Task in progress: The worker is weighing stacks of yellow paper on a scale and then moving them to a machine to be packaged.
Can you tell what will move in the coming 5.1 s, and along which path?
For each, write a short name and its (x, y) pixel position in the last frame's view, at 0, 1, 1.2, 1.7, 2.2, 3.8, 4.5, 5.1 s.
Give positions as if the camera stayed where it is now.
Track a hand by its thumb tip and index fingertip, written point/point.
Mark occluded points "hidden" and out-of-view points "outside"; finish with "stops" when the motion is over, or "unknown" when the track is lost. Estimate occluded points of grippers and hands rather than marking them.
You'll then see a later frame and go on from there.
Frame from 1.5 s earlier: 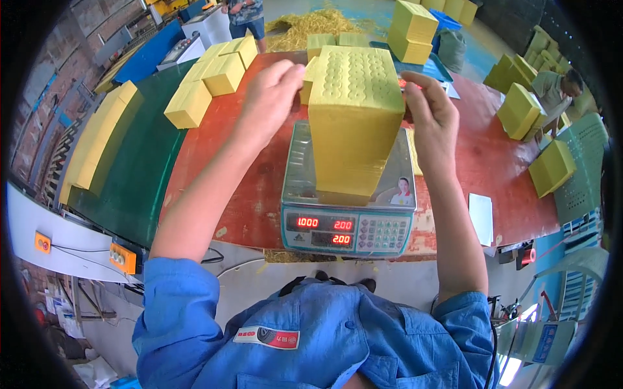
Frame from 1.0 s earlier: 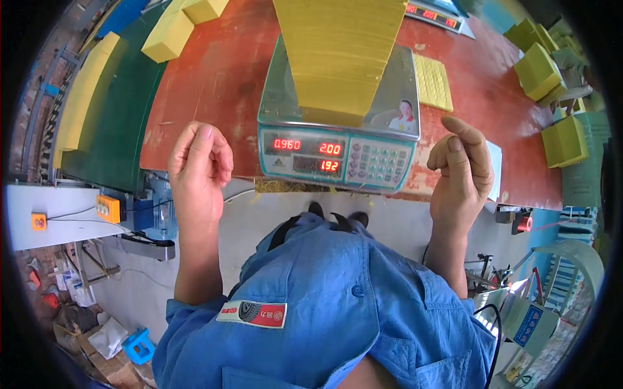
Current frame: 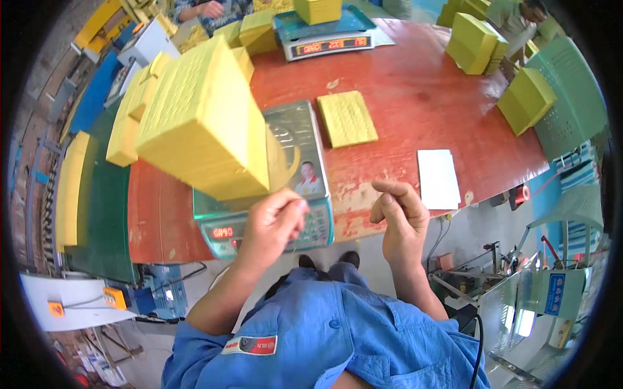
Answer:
thin bunch of yellow paper sheets: hidden hidden hidden hidden hidden (120, 135) (162, 218) (134, 190)
left hand: (301, 202)/(305, 214) (381, 174)/(377, 164) (349, 207)/(345, 196) (207, 234)/(204, 225) (191, 212)/(189, 204) (123, 149)/(124, 147) (166, 242)/(156, 227) (109, 200)/(117, 190)
right hand: (384, 196)/(375, 186) (398, 194)/(388, 190) (366, 206)/(353, 206) (212, 236)/(205, 233) (198, 216)/(192, 210) (162, 221)/(159, 218) (175, 220)/(173, 212) (182, 218)/(167, 204)

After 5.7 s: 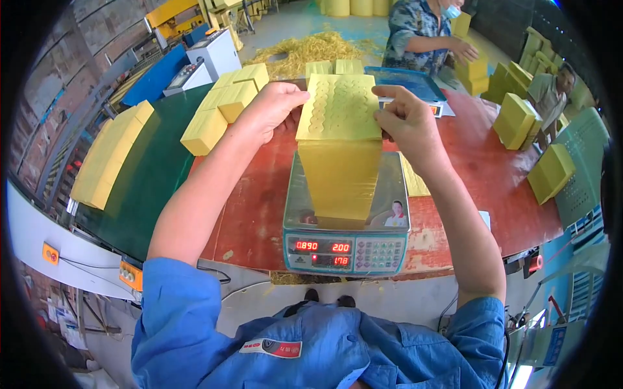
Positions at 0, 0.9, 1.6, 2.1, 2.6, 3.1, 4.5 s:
tall stack of yellow paper: (340, 151) (340, 151) (340, 151) (340, 151) (338, 154) (342, 171) (541, 197)
left hand: (310, 94)/(304, 107) (289, 103)/(295, 122) (263, 180)/(277, 201) (250, 98)/(269, 109) (331, 116)/(342, 133) (328, 130)/(341, 149) (547, 175)/(554, 151)
right hand: (379, 118)/(375, 97) (400, 131)/(394, 118) (390, 184)/(378, 167) (400, 153)/(394, 143) (380, 170)/(375, 155) (373, 242)/(367, 239) (536, 223)/(535, 220)

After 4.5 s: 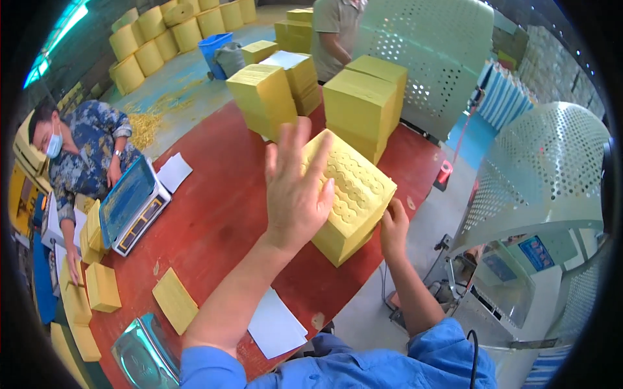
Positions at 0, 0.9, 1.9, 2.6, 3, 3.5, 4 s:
tall stack of yellow paper: (346, 197) (347, 138) (282, 215) stops
left hand: (322, 172)/(296, 128) (358, 162)/(369, 112) outside unknown
right hand: (381, 208)/(378, 203) (354, 190)/(360, 196) outside unknown

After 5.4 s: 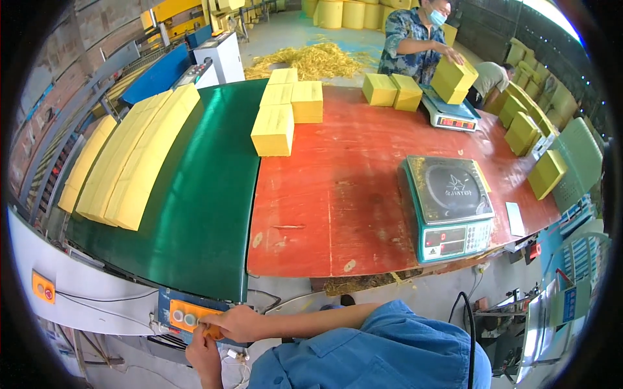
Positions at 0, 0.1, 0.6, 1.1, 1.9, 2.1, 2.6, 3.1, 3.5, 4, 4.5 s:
block of yellow paper: (273, 130) (273, 130) (273, 130) (273, 130) (273, 130) (273, 130) (283, 134) (344, 231) (358, 284) (458, 172) (464, 177)
left hand: (207, 337)/(203, 325) (207, 336)/(204, 324) (207, 337)/(201, 325) (207, 338)/(202, 326) (243, 275)/(234, 261) (264, 184)/(259, 166) (280, 121)/(264, 117) (341, 222)/(328, 196) (337, 273)/(323, 259) (444, 167)/(453, 170) (335, 165)/(338, 171)
right hand: (220, 331)/(203, 319) (221, 331)/(205, 318) (221, 333)/(204, 322) (222, 330)/(199, 317) (254, 289)/(233, 268) (267, 216)/(261, 193) (287, 146)/(297, 139) (361, 286)/(350, 285) (401, 300)/(378, 290) (488, 176)/(486, 162) (447, 189)/(445, 176)

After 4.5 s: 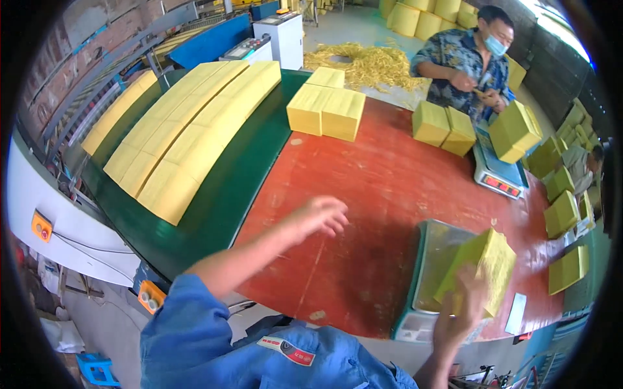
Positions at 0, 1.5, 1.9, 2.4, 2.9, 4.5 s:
block of yellow paper: (479, 272) (474, 271) (474, 271) (474, 271) (474, 271) (462, 282)
block of yellow paper: (343, 114) (338, 309) (319, 319) (313, 332) (368, 341) (503, 247)
left hand: (342, 206)/(346, 211) (344, 334)/(366, 311) (302, 333)/(309, 322) (293, 336)/(295, 312) (313, 332)/(339, 318) (468, 250)/(467, 238)
right hand: (449, 290)/(454, 275) (353, 270)/(351, 254) (349, 312)/(350, 300) (337, 332)/(348, 317) (396, 357)/(408, 323) (518, 266)/(504, 244)

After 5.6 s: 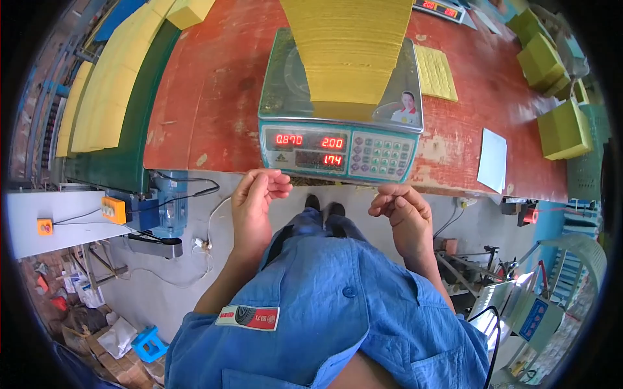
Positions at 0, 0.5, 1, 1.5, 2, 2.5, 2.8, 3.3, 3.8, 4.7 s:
right hand: (397, 200)/(383, 191) (383, 199)/(371, 190) (372, 194)/(359, 185) (454, 198)/(446, 190) (274, 187)/(258, 183) (231, 158)/(225, 146) (233, 155)/(231, 151) (237, 151)/(236, 145) (253, 104)/(251, 97) (249, 121)/(248, 111)

